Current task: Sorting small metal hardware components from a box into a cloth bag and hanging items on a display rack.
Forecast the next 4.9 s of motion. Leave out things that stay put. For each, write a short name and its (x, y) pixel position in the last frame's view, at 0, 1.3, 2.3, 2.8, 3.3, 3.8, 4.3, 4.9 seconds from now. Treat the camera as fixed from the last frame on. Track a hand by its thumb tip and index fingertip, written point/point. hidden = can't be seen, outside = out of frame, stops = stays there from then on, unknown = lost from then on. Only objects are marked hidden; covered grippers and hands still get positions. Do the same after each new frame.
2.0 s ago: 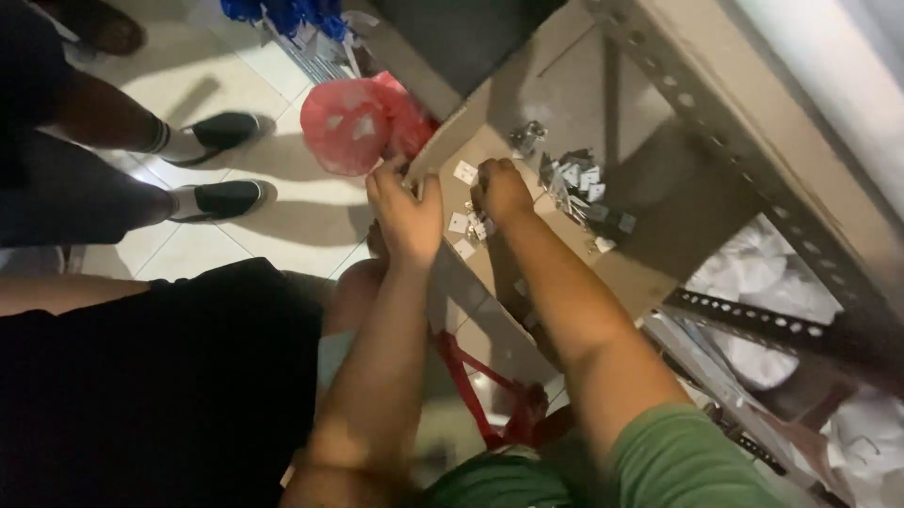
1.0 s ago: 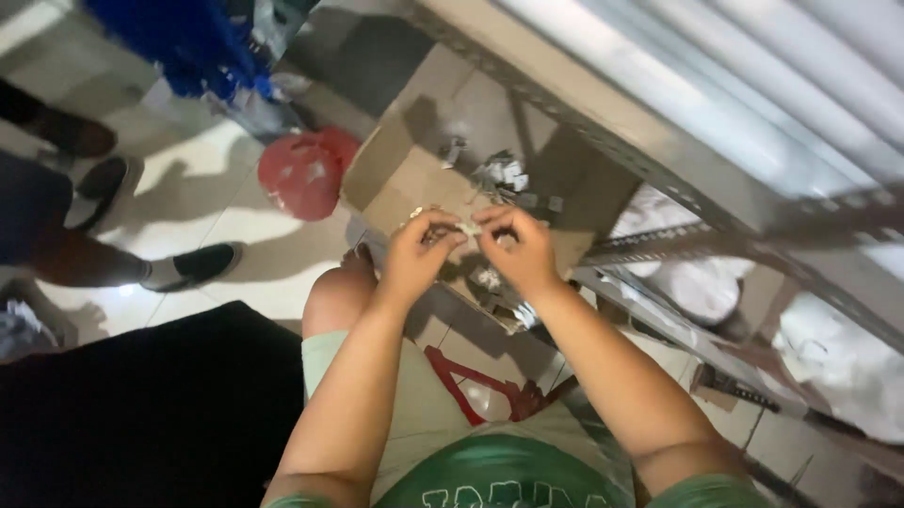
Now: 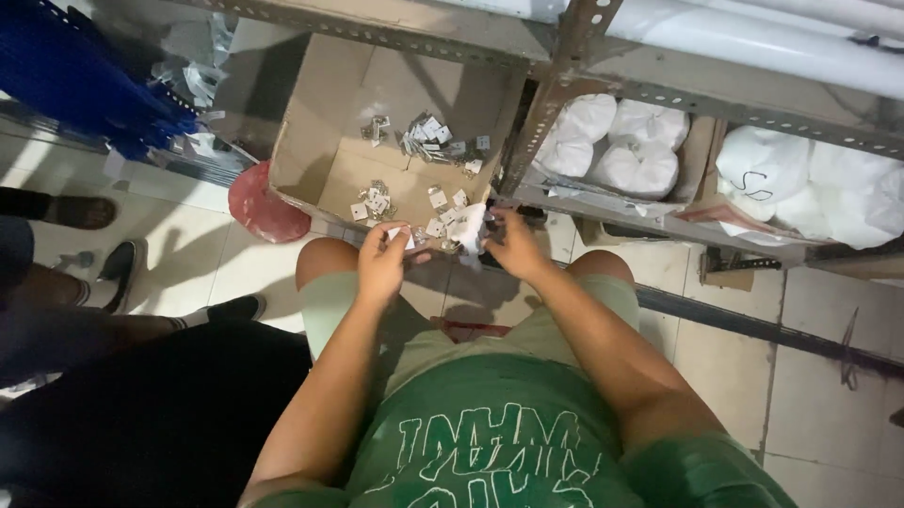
small hardware packet with white tag: (408, 241) (447, 245) (446, 236) (442, 226) (439, 254) (438, 238) (423, 231) (431, 237)
white cloth: (468, 229) (457, 228) (461, 235) (494, 236) (470, 219) (461, 228) (462, 227) (465, 235)
left hand: (404, 231)/(405, 224) (446, 237)/(448, 228) (446, 231)/(455, 233) (437, 218)/(447, 221) (427, 222)/(469, 234) (377, 221)/(448, 185) (352, 215)/(429, 168) (372, 220)/(442, 183)
right hand: (484, 241)/(495, 213) (463, 253)/(465, 247) (477, 255)/(476, 261) (511, 218)/(516, 201) (447, 303)/(465, 275) (443, 301)/(460, 270) (435, 317)/(444, 269) (441, 300)/(454, 264)

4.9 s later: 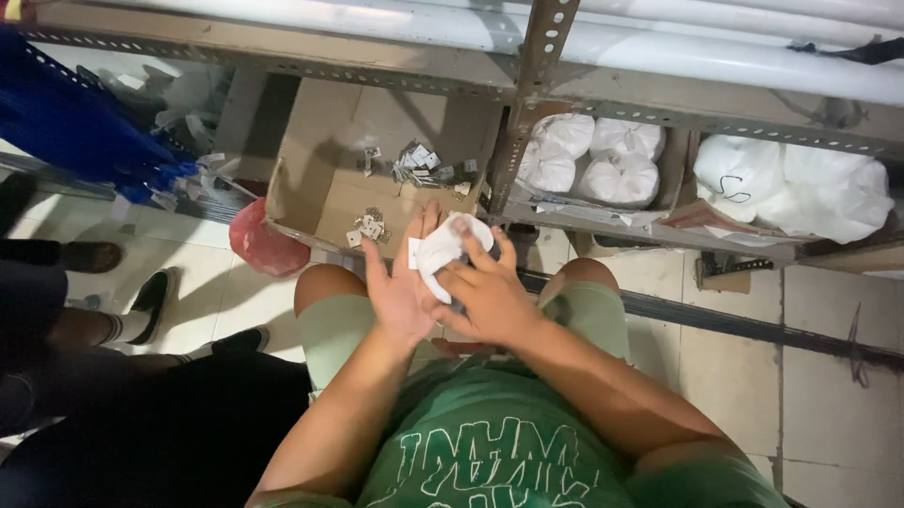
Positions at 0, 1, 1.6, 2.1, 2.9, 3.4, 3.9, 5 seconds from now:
small hardware packet with white tag: (415, 254) (421, 254) (392, 254) (393, 256) (390, 233) (300, 94) hidden hidden
white cloth: (448, 251) (446, 248) (470, 249) (455, 247) (462, 252) (462, 240) stops
left hand: (357, 241)/(423, 203) (389, 236)/(428, 213) (384, 235)/(402, 228) (390, 249)/(391, 230) (387, 228)/(383, 220) (301, 86)/(291, 82) unknown
right hand: (428, 314)/(440, 279) (434, 296)/(441, 265) (472, 235)/(469, 225) (434, 235)/(432, 208) (445, 231)/(442, 206) (324, 101)/(316, 62) unknown

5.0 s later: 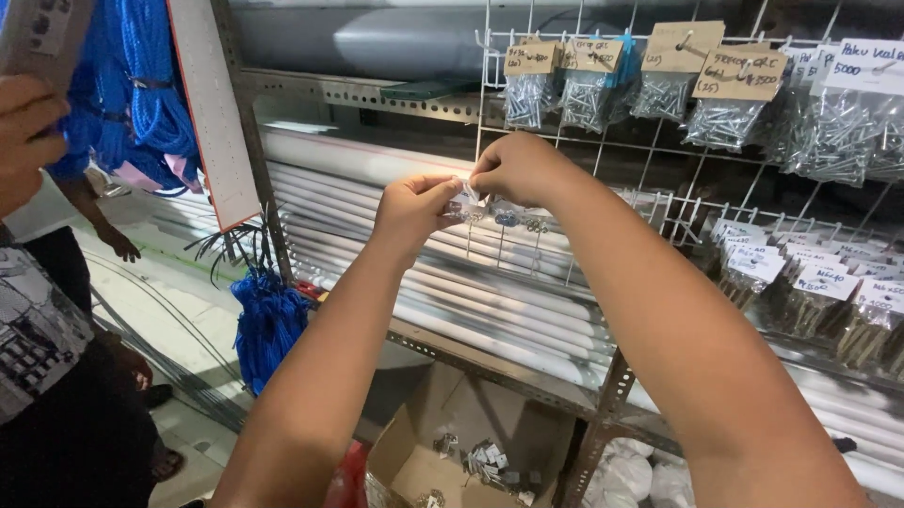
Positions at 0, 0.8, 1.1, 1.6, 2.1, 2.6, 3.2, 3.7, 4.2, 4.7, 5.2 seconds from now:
small hardware packet with white tag: hidden hidden hidden hidden hidden hidden hidden (473, 498) (488, 500) outside outside
right hand: (475, 192)/(476, 193) (487, 189)/(484, 192) (494, 186)/(490, 194) (487, 175)/(494, 177) (484, 409)/(491, 411) (495, 502)/(489, 503) outside (478, 503)/(482, 493) (504, 507)/(504, 506) outside/(524, 507) outside

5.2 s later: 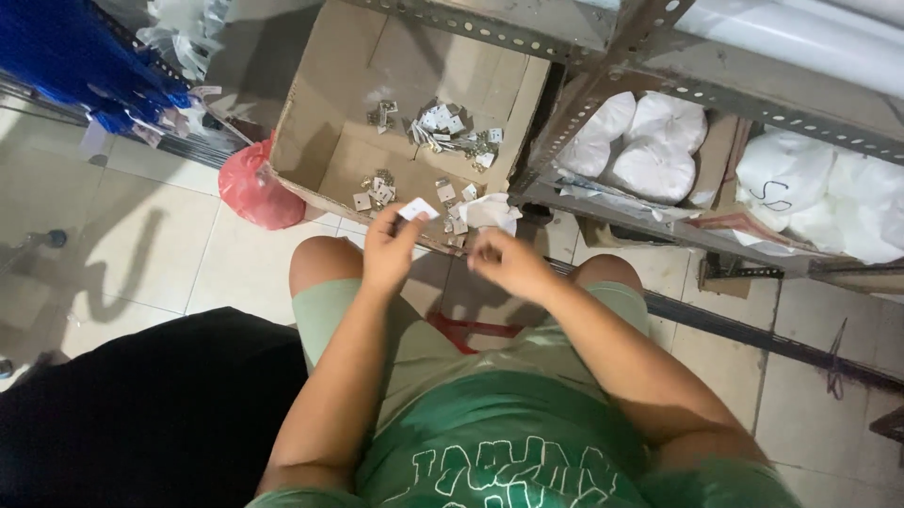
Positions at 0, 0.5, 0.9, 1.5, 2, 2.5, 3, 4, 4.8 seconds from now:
small hardware packet with white tag: (418, 214) (375, 199) (379, 193) (400, 223) (413, 240) (434, 255) (502, 258) (481, 260) (466, 242)
white cloth: (490, 214) (490, 214) (490, 214) (487, 219) (496, 194) (547, 195) (526, 259) (497, 261) (577, 231)
left hand: (422, 217)/(419, 209) (376, 197)/(378, 195) (379, 193)/(380, 191) (403, 224)/(400, 222) (419, 239)/(413, 238) (438, 254)/(437, 252) (509, 260)/(498, 249) (485, 268)/(477, 257) (464, 248)/(456, 241)
right hand: (475, 266)/(476, 262) (516, 365)/(518, 365) (511, 371)/(510, 367) (491, 238)/(509, 212) (504, 197)/(517, 182) (600, 160)/(570, 153) (525, 265)/(526, 232) (500, 252)/(497, 241) (524, 232)/(530, 205)

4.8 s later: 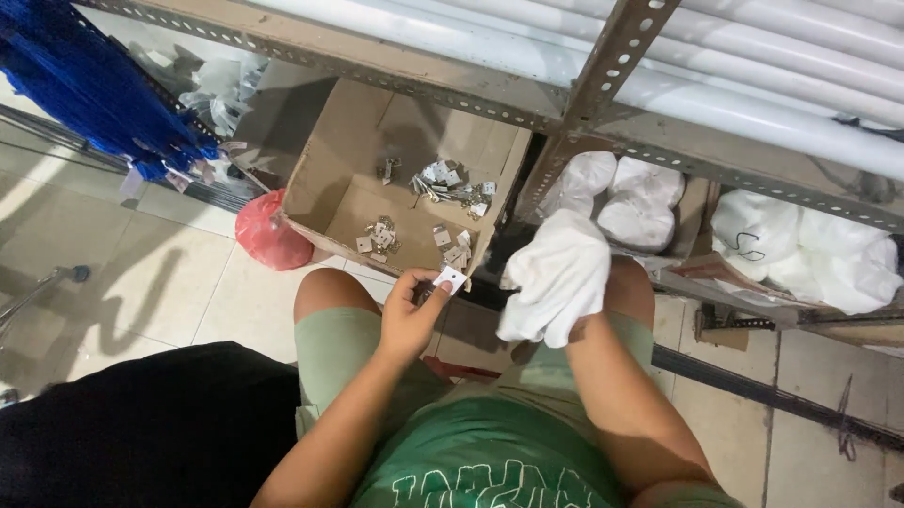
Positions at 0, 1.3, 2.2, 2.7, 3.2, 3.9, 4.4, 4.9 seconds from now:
small hardware packet with white tag: (449, 281) (460, 286) (464, 287) (453, 259) (445, 244) (419, 248) (426, 247) (421, 254)
white cloth: (557, 277) (488, 296) (484, 302) (495, 281) (472, 299) (485, 325) (469, 296) (514, 293)
left hand: (447, 286)/(440, 280) (464, 284)/(468, 280) (463, 288)/(463, 277) (449, 258)/(448, 256) (409, 275)/(448, 231) (414, 253)/(426, 238) (425, 253)/(440, 249) (419, 256)/(429, 242)
right hand: (506, 275)/(513, 251) (480, 285)/(480, 274) (481, 277)/(485, 280) (475, 280)/(480, 280) (451, 294)/(456, 294) (464, 290)/(467, 290) (466, 298)/(468, 298) (474, 280)/(477, 279)

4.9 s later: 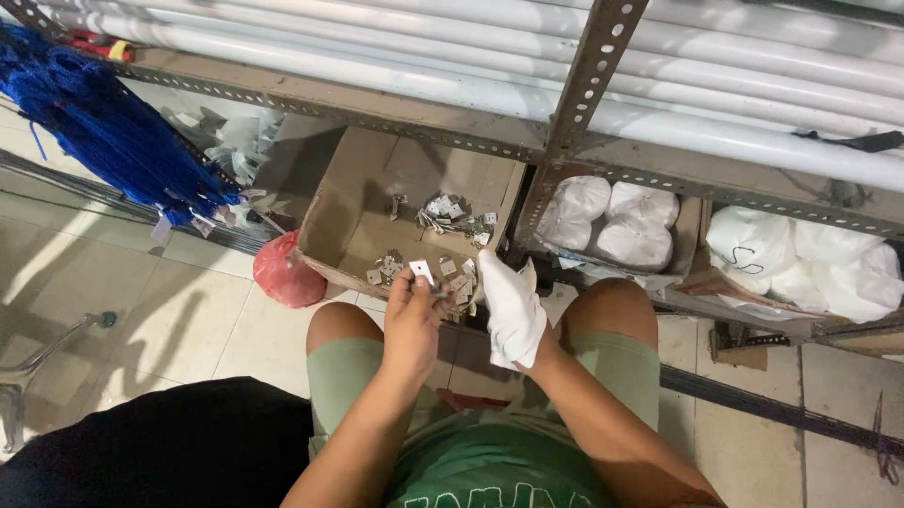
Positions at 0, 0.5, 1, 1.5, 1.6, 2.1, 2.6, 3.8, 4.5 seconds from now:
small hardware packet with white tag: (422, 278) (423, 293) hidden hidden hidden (421, 296) (421, 296) (453, 298) hidden
white cloth: (513, 312) (491, 321) (462, 320) (466, 318) (466, 317) (465, 327) (469, 331) (481, 334) (493, 305)
left hand: (420, 279)/(430, 266) (381, 279)/(438, 263) (391, 277)/(456, 263) (380, 286)/(449, 284) (385, 286)/(454, 284) (364, 294)/(443, 257) (404, 277)/(433, 250) (442, 292)/(453, 268) (426, 285)/(445, 271)
right hand: (474, 301)/(477, 300) (476, 313)/(478, 311) (461, 320)/(463, 318) (461, 316)/(463, 315) (460, 317)/(463, 315) (458, 325)/(459, 322) (464, 324)/(465, 321) (471, 320)/(472, 317) (466, 316)/(466, 313)

